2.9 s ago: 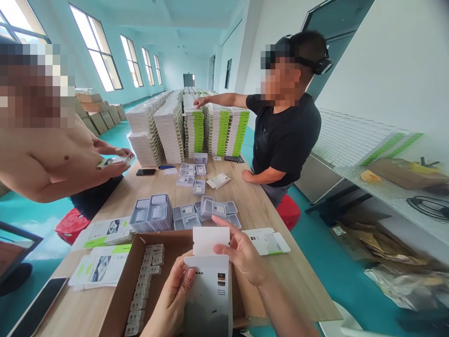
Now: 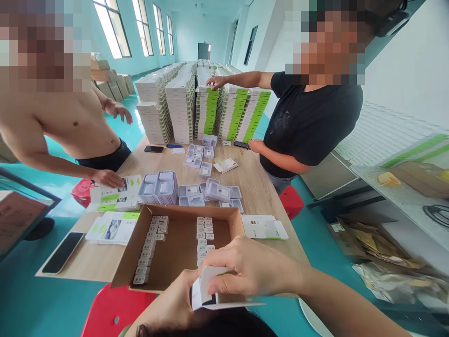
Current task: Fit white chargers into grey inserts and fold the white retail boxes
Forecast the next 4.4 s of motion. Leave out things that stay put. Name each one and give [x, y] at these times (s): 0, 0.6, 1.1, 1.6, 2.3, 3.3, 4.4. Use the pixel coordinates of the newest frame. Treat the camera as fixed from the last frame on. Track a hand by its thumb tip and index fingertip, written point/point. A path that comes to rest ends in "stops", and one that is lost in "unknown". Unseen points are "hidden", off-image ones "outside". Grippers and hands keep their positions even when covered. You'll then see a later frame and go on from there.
white retail box: [219, 290] [211, 285] [210, 280] [211, 279] [204, 275] [207, 264] [203, 269]
right hand: [209, 291]/[203, 285] [201, 268]/[201, 277] [201, 258]/[207, 270] [230, 276]/[230, 277] [217, 277]/[212, 259] [217, 217]/[214, 230] [203, 238]/[205, 226]

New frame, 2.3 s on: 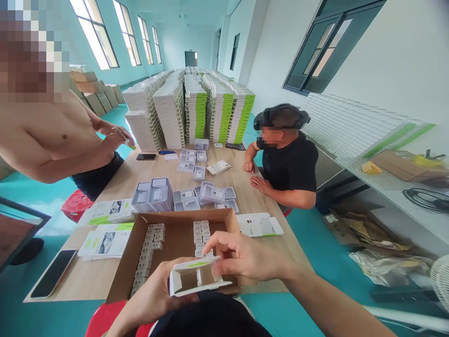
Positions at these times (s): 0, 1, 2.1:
white retail box: [199, 277] [202, 266] [200, 273]
left hand: [200, 298]/[206, 271] [195, 241]/[189, 224] [196, 242]/[196, 231]
right hand: [211, 277]/[205, 260] [209, 218]/[208, 232] [198, 241]/[200, 229]

